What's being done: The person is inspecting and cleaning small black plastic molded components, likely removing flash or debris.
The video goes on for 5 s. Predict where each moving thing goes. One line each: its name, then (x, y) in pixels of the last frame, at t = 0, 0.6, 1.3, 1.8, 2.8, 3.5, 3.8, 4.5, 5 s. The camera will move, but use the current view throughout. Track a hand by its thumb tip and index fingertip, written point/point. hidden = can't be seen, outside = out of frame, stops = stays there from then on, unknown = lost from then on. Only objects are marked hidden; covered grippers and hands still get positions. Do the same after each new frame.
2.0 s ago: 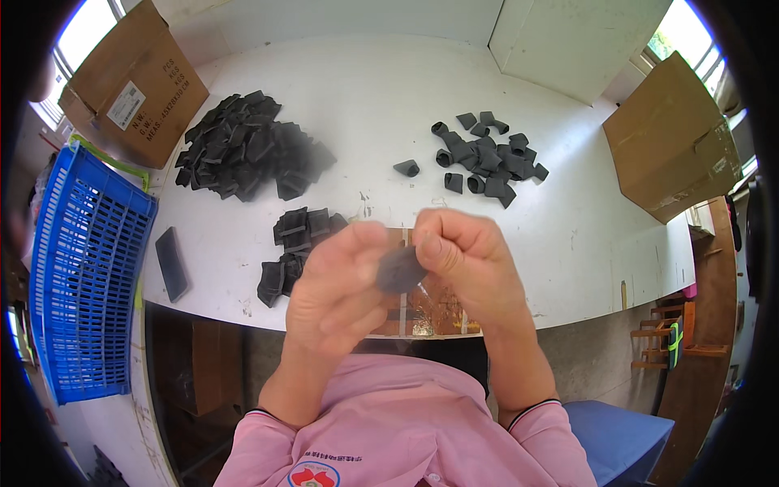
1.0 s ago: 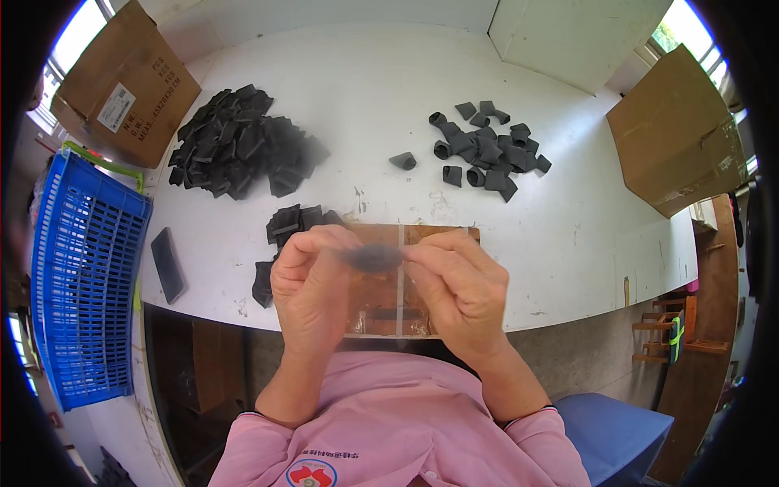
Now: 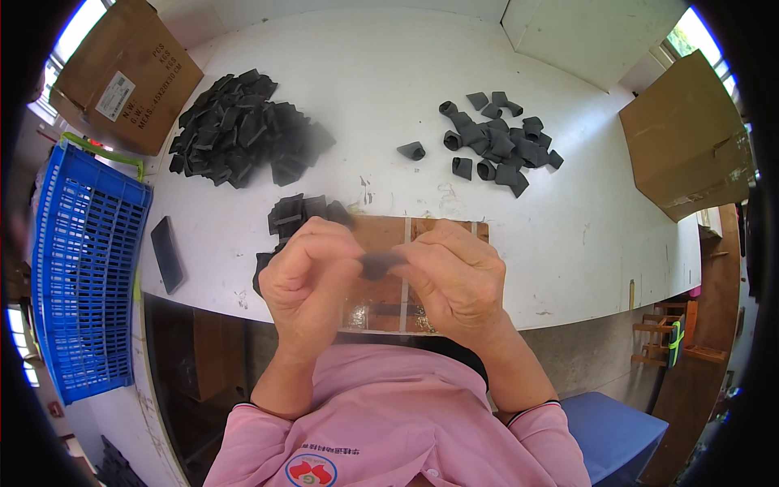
black molded sleeve: (379, 263) (433, 237) hidden hidden hidden hidden hidden hidden hidden
black molded sleeve: hidden hidden hidden hidden (394, 275) (393, 244) (398, 259) (402, 250) (387, 250)
left hand: (354, 263)/(356, 256) (357, 259)/(360, 245) (284, 259)/(279, 263) (288, 258)/(283, 259) (369, 291)/(359, 277) (352, 258)/(368, 228) (375, 249)/(374, 214) (392, 251)/(398, 241) (343, 249)/(355, 244)
right hand: (394, 271)/(403, 252) (468, 227)/(455, 217) (394, 313)/(391, 314) (382, 326)/(383, 325) (406, 287)/(406, 276) (404, 226)/(405, 258) (413, 238)/(414, 247) (398, 265)/(409, 251) (404, 267)/(414, 258)

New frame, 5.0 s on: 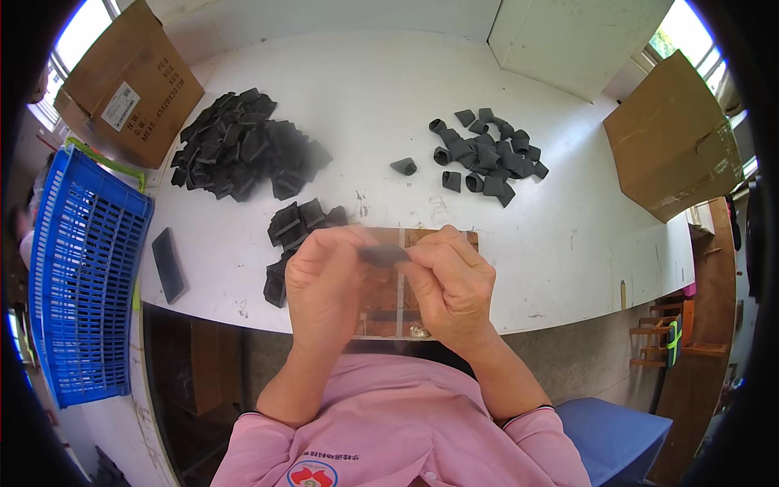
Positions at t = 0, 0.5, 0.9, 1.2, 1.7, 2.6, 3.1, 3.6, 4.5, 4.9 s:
black molded sleeve: (383, 254) (423, 252) (456, 200) (457, 168) (459, 121) stops
black molded sleeve: hidden hidden hidden hidden (334, 216) (392, 283) (390, 277) (395, 261) (399, 254) (451, 231)
thin metal pick: hidden hidden (419, 247) (427, 249) (407, 284) hidden hidden hidden hidden (419, 247)
left hand: (345, 246)/(356, 242) (395, 252)/(395, 233) (348, 234)/(356, 217) (331, 226)/(337, 217) (332, 232)/(335, 232) (375, 284)/(370, 274) (357, 269)/(367, 251) (377, 250)/(378, 214) (344, 244)/(346, 241) (296, 227)/(292, 210)
right hand: (400, 265)/(409, 256) (400, 261)/(405, 250) (461, 200)/(448, 202) (450, 244)/(438, 250) (422, 283)/(416, 288) (412, 283)/(410, 273) (410, 247)/(408, 278) (406, 257)/(418, 233) (416, 255)/(423, 252) (452, 252)/(431, 265)

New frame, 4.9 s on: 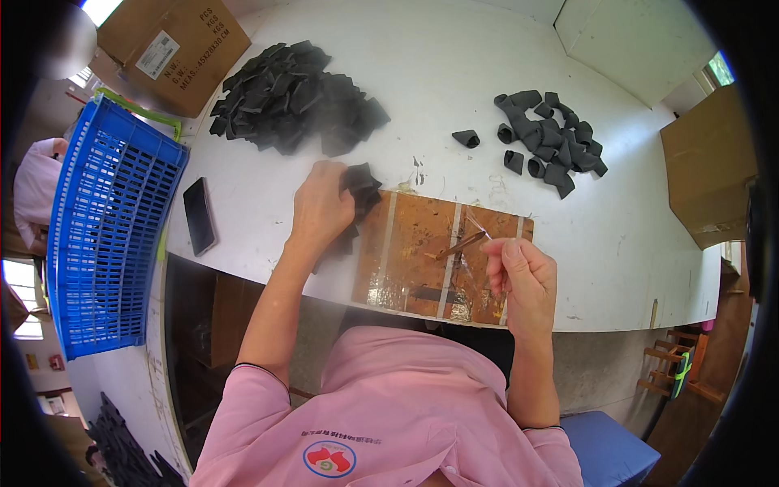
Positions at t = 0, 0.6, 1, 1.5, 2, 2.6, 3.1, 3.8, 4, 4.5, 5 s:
black molded sleeve: (510, 214) (588, 192) stops
black molded sleeve: hidden (363, 210) (441, 274) (459, 269) (453, 242) (457, 241) (444, 236) (438, 228) (450, 236) (602, 121) hidden
thin metal pick: (480, 229) (427, 287) (440, 285) (459, 281) (482, 277) hidden hidden hidden (478, 223) (462, 248) (449, 268)
left hand: (343, 188)/(341, 169) (350, 201)/(350, 203) (438, 288)/(427, 284) (446, 279)/(442, 259) (423, 228)/(441, 196) (432, 228)/(435, 211) (409, 232)/(411, 230) (432, 234)/(432, 229) (444, 244)/(447, 250) (379, 191)/(379, 181) (352, 176)/(349, 179)
right hand: (514, 240)/(489, 250) (446, 289)/(446, 283) (436, 299)/(453, 276) (468, 278)/(465, 269) (477, 205)/(473, 239) (447, 263)/(478, 226) (460, 249)/(475, 234) (458, 250)/(470, 239) (464, 251)/(473, 240) (580, 167)/(552, 156) (457, 282)/(457, 278)

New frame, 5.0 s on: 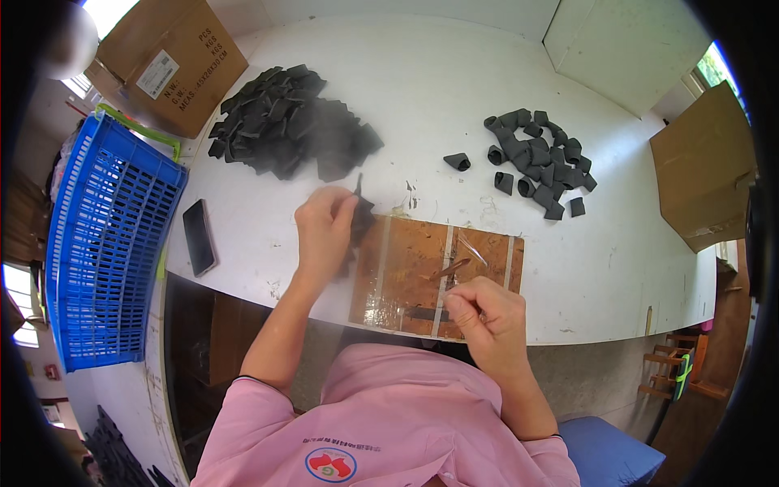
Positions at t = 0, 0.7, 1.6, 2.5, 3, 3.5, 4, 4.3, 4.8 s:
black molded sleeve: (358, 192) (434, 271) (438, 296) (453, 260) (425, 260) (604, 139) (593, 188) stops
black molded sleeve: hidden hidden hidden hidden hidden hidden hidden (417, 280) (447, 280)
thin metal pick: (443, 290) hidden hidden hidden hidden hidden (469, 319) (460, 326) hidden
left hand: (348, 201)/(345, 203) (431, 293)/(431, 290) (425, 299)/(424, 277) (447, 266)/(454, 231) (403, 260)/(407, 260) (344, 224)/(338, 211) (334, 222)/(332, 222) (411, 294)/(410, 288) (434, 294)/(434, 277)
right hand: (451, 302)/(451, 299) (450, 297)/(456, 292) (456, 297)/(454, 293) (454, 281)/(479, 251) (455, 273)/(465, 263) (534, 224)/(513, 224) (441, 301)/(437, 301) (430, 304)/(440, 292) (456, 292)/(462, 284)

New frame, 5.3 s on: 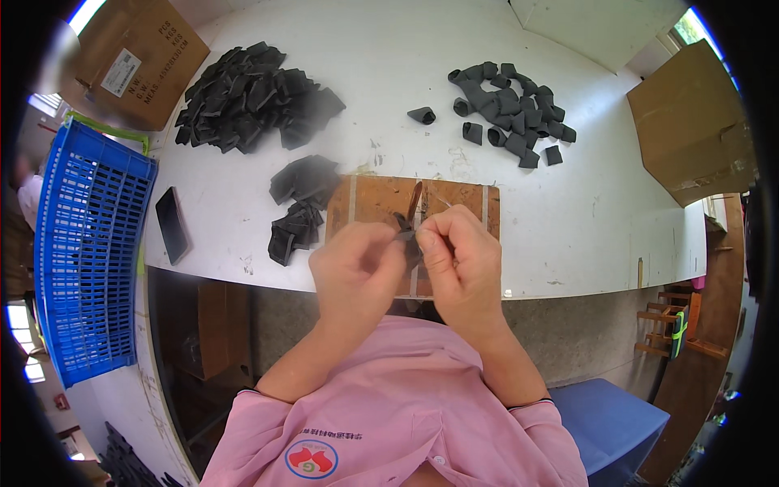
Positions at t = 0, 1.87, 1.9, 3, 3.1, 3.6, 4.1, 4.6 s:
black molded sleeve: (408, 236) (406, 212) (406, 208) (396, 200) (396, 194) hidden hidden hidden
black molded sleeve: hidden hidden hidden hidden hidden hidden (389, 235) (405, 222)
thin metal pick: hidden hidden hidden hidden hidden (421, 234) (430, 275) hidden
left hand: (393, 242)/(391, 237) (377, 202)/(384, 176) (384, 201)/(382, 170) (375, 199)/(377, 191) (360, 188)/(364, 180) (319, 193)/(316, 186) (374, 236)/(374, 238) (398, 234)/(396, 216)
right hand: (427, 236)/(431, 232) (413, 181)/(416, 206) (412, 183)/(415, 203) (409, 213)/(420, 201) (419, 205)/(434, 198) (443, 227)/(431, 237) (387, 259)/(399, 240) (423, 239)/(426, 228)

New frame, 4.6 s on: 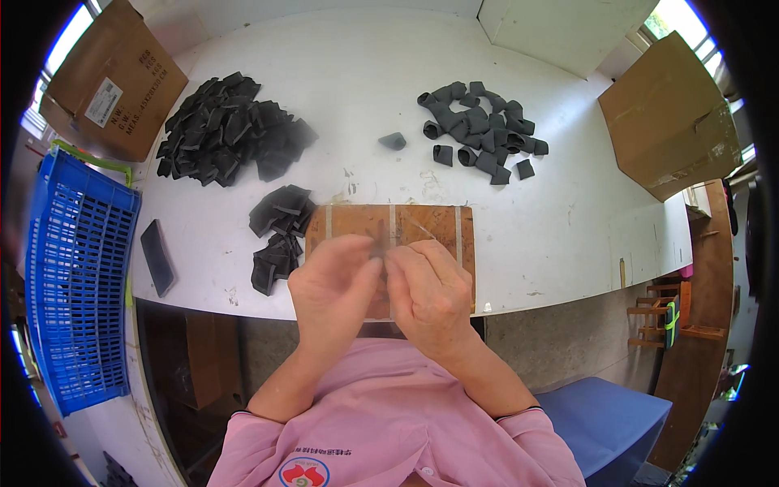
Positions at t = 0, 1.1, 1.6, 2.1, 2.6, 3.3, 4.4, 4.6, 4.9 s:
black molded sleeve: (377, 250) (395, 269) (380, 245) (355, 222) (369, 232) (536, 185) stops
black molded sleeve: hidden hidden hidden hidden hidden hidden (352, 275) (362, 279) (369, 280)
thin metal pick: hidden hidden hidden hidden hidden (361, 288) (400, 316) hidden hidden
left hand: (370, 263)/(366, 246) (366, 263)/(362, 251) (345, 239)/(361, 215) (322, 213)/(329, 209) (316, 235)/(318, 230) (279, 274)/(277, 263) (348, 289)/(344, 281) (364, 293)/(362, 294) (363, 284)/(363, 284)
right hand: (395, 266)/(395, 256) (410, 256)/(403, 270) (387, 211)/(391, 241) (367, 248)/(388, 217) (387, 243)/(397, 235) (379, 286)/(376, 289) (361, 308)/(365, 281) (371, 303)/(374, 283) (386, 285)/(385, 280)

